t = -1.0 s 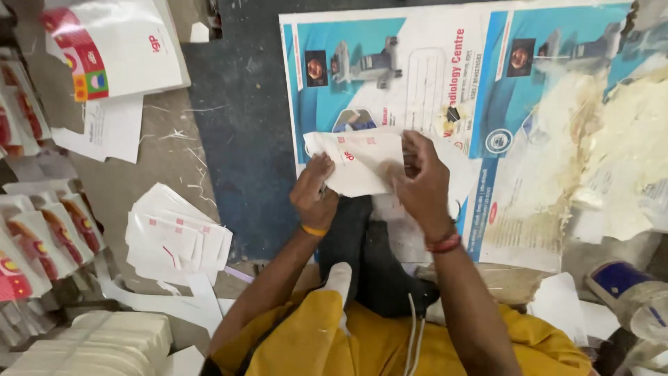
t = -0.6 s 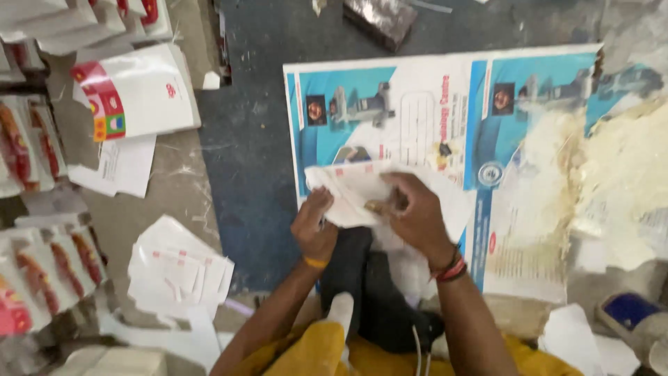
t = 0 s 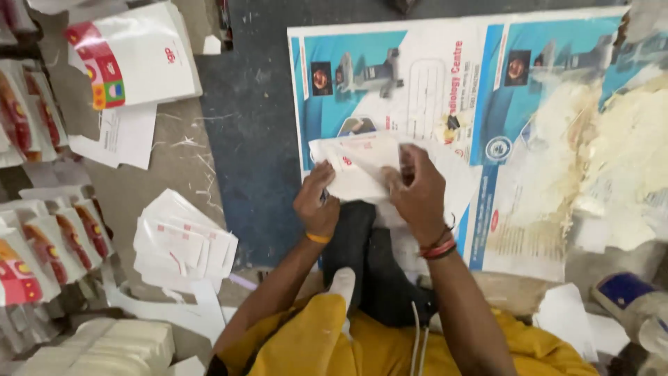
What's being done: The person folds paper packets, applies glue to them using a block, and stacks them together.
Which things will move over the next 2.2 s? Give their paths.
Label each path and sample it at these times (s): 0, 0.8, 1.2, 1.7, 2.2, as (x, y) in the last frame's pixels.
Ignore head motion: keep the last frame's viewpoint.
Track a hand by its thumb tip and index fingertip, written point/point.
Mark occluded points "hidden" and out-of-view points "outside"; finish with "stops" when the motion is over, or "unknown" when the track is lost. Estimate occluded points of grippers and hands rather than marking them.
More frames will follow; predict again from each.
left hand: (330, 192)/(333, 173) (337, 194)/(330, 174) (332, 183)/(327, 160) (345, 180)/(315, 156) (362, 186)/(342, 150)
right hand: (376, 183)/(395, 150) (374, 193)/(386, 161) (395, 158)/(400, 146) (390, 162)/(387, 148) (381, 167)/(383, 156)

